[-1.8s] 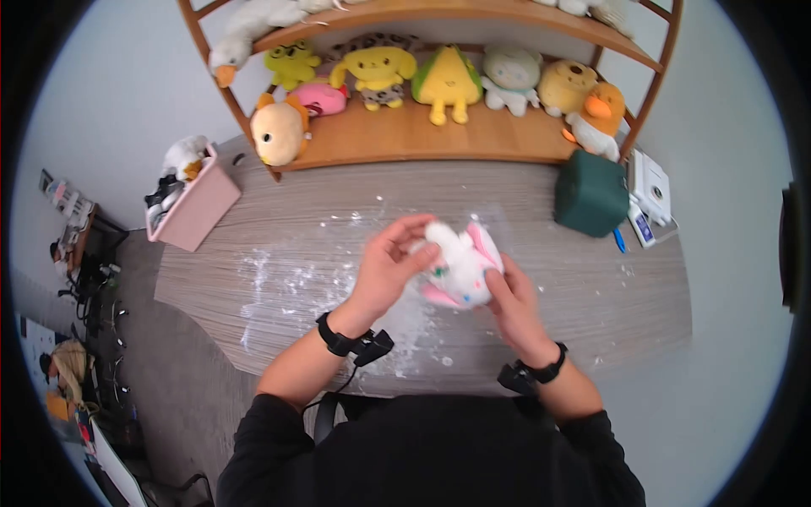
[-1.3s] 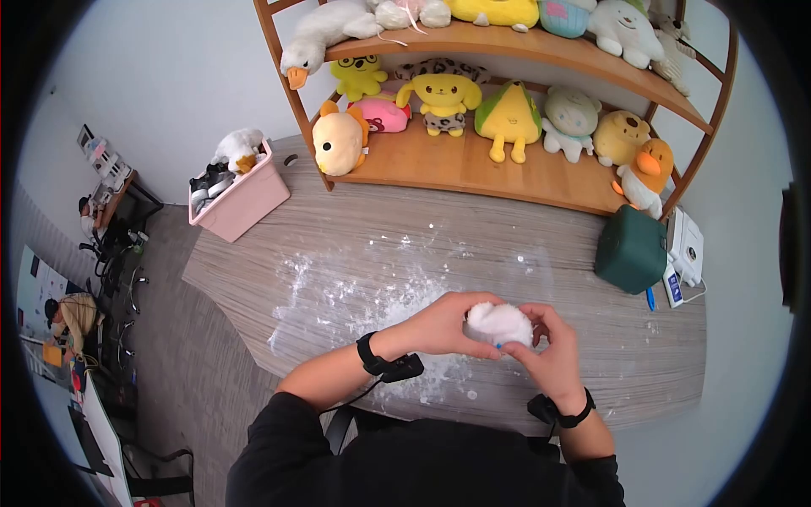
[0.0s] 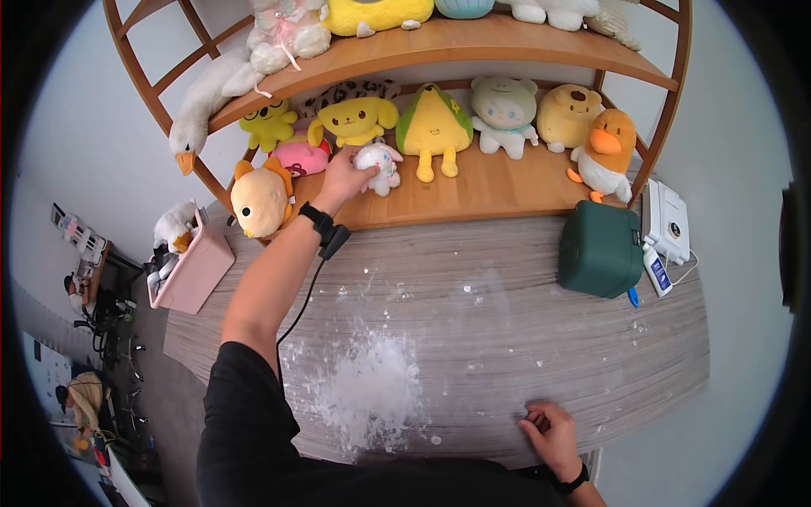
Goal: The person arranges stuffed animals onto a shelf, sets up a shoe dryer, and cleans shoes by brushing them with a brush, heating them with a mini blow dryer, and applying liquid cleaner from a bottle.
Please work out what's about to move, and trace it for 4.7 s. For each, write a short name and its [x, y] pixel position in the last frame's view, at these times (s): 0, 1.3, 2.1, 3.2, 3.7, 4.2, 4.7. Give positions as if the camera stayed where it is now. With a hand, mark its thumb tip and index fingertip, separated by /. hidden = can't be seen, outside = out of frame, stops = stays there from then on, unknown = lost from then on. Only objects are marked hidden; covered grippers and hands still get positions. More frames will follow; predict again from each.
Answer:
small white bunny plush: [379, 166] [333, 159] [326, 157] stops
orange and white cat plush: [175, 226] [175, 226] [175, 226] [136, 230] [399, 383] [434, 371] [433, 366]
left hand: [380, 169]/[366, 152] [322, 159]/[319, 143] [315, 192]/[315, 184] [146, 237]/[160, 246] [351, 368]/[372, 386] [400, 396]/[404, 343] [420, 379]/[416, 345]
right hand: [520, 423]/[530, 411] [524, 414]/[531, 404] [521, 416]/[527, 402] [487, 440]/[496, 429] [419, 388]/[433, 346] [447, 365]/[459, 332] [458, 407]/[460, 345]

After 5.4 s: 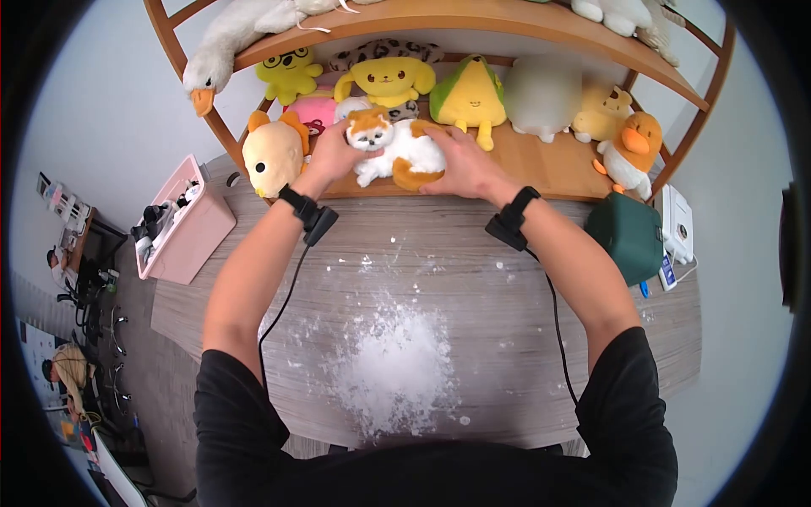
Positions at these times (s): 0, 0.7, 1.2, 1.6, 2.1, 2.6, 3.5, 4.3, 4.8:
dark green plastic bin: [626, 237] [626, 237] [626, 237] [626, 237] [626, 237] [619, 238] [534, 323] [507, 347] [507, 353]
blue-handled brush: [644, 289] [644, 289] [644, 289] [644, 289] [644, 289] [647, 282] [655, 267] [659, 262] [615, 388]
left hand: [380, 154]/[370, 130] [379, 155]/[365, 136] [377, 155]/[361, 139] [354, 285]/[337, 278] [367, 406]/[349, 384] [366, 407]/[349, 386] [507, 400]/[498, 380] [463, 400]/[468, 395] [473, 412]/[470, 405]
right hand: [427, 192]/[428, 134] [425, 180]/[428, 145] [423, 175]/[430, 141] [470, 349]/[489, 346] [497, 416]/[514, 414] [634, 254]/[635, 256] [635, 294]/[645, 284] [656, 300]/[655, 292] [620, 319]/[624, 301]

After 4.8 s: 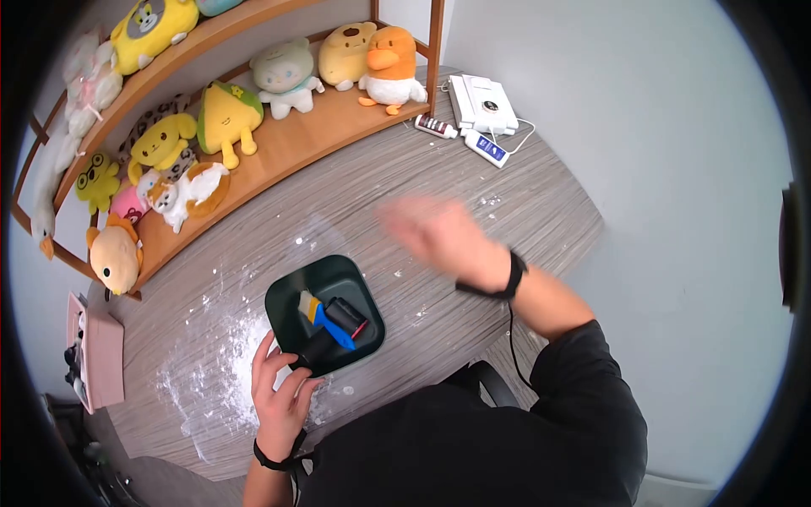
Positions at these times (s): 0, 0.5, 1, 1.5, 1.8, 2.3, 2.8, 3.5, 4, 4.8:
dark green plastic bin: [324, 314] [329, 314] [337, 296] [339, 296] [342, 292] [338, 288] [351, 182] [348, 158] [338, 167] [338, 167]
white bottle with blue label: [485, 147] [483, 152] [336, 294] [308, 186] stops
white bottle with dark red label: [436, 125] [436, 125] [436, 125] [430, 129] [394, 155] [297, 175] stops
pink plastic bin of shoes: [95, 354] [95, 354] [95, 354] [95, 354] [95, 354] [95, 354] [95, 354] [95, 354] [91, 356] [130, 360]
left hand: [320, 382]/[306, 377] [319, 380]/[306, 374] [326, 364]/[316, 356] [326, 362]/[316, 357] [328, 360]/[317, 352] [329, 352]/[315, 343] [338, 223]/[321, 214] [342, 213]/[317, 184] [97, 360]/[83, 353] [146, 395]/[137, 396]
right hand: [395, 226]/[388, 207] [491, 164]/[493, 155] [368, 309]/[346, 273] [430, 141]/[436, 125] [391, 178]/[389, 146] [385, 331]/[373, 299] [413, 323]/[413, 300] [404, 332]/[402, 316] [392, 347]/[385, 337] [421, 225]/[425, 204]

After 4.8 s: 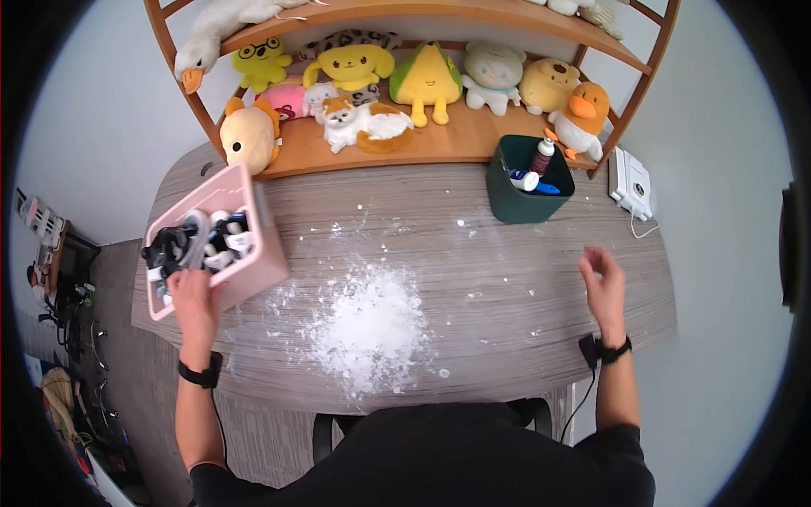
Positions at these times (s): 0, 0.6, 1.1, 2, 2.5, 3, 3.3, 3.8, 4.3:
dark green plastic bin: [528, 179] [528, 179] [514, 181] [492, 180] [490, 184] [491, 182] [492, 182] [480, 181] [480, 181]
pink plastic bin of shoes: [215, 241] [401, 172] [402, 172] [373, 176] stops
left hand: [219, 283]/[210, 279] [429, 219]/[423, 210] [375, 225]/[378, 205] [320, 223]/[318, 209] [317, 225]/[319, 208] [310, 230]/[316, 209] [307, 229]/[316, 206] [342, 339]/[340, 299] [366, 377]/[368, 329]
right hand: [578, 260]/[586, 246] [558, 182]/[546, 187] [539, 188]/[529, 192] [506, 195]/[510, 190] [507, 192]/[510, 191] [507, 193]/[512, 192] [507, 192]/[512, 188] [521, 237]/[539, 223] [626, 184]/[655, 193]

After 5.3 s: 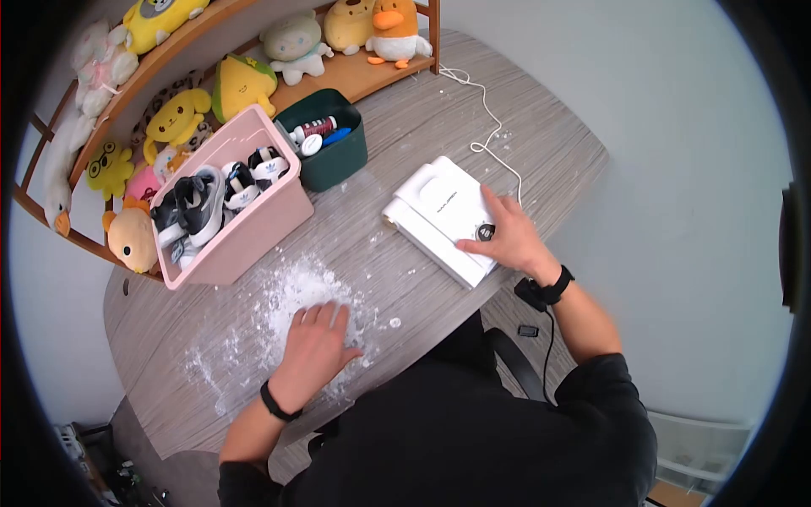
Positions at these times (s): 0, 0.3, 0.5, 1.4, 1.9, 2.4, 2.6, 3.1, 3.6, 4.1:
white folding shoe dryer: [449, 221] [442, 233] [442, 230] [438, 157] [442, 144] [441, 144] [442, 143] [447, 136] [457, 133] [471, 135]
left hand: [358, 356]/[345, 308] [399, 319]/[395, 260] [412, 312]/[412, 249] [444, 227]/[447, 158] [454, 210]/[459, 149] [454, 206]/[458, 149] [458, 205]/[458, 149] [459, 189]/[457, 143] [462, 187]/[464, 140] [486, 186]/[476, 136]
right hand: [461, 244]/[489, 187] [451, 263]/[486, 204] [452, 257]/[486, 198] [491, 148]/[497, 131] [481, 71]/[482, 76] [438, 64]/[432, 52] [439, 63]/[434, 58] [472, 68]/[467, 65] [486, 164]/[503, 128] [497, 155]/[516, 131]

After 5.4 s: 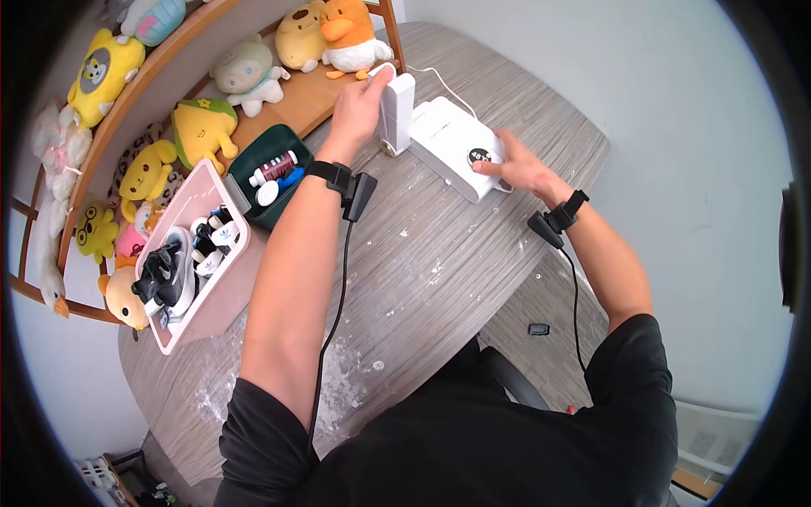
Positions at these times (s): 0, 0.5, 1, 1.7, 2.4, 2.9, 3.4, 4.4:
white folding shoe dryer: [450, 146] [445, 146] [429, 148] [445, 147] [452, 143] [460, 136] [463, 139] [457, 150]
left hand: [389, 71]/[388, 98] [376, 66]/[378, 83] [368, 68]/[365, 81] [356, 63]/[354, 84] [352, 53]/[339, 63] [436, 115]/[412, 90] [441, 109]/[413, 103] [491, 201]/[463, 137]
right hand: [471, 165]/[490, 137] [420, 128]/[432, 78] [373, 108]/[399, 93] [405, 120]/[427, 108] [438, 170]/[432, 128] [442, 156]/[430, 125] [438, 152]/[428, 118] [478, 143]/[489, 154]

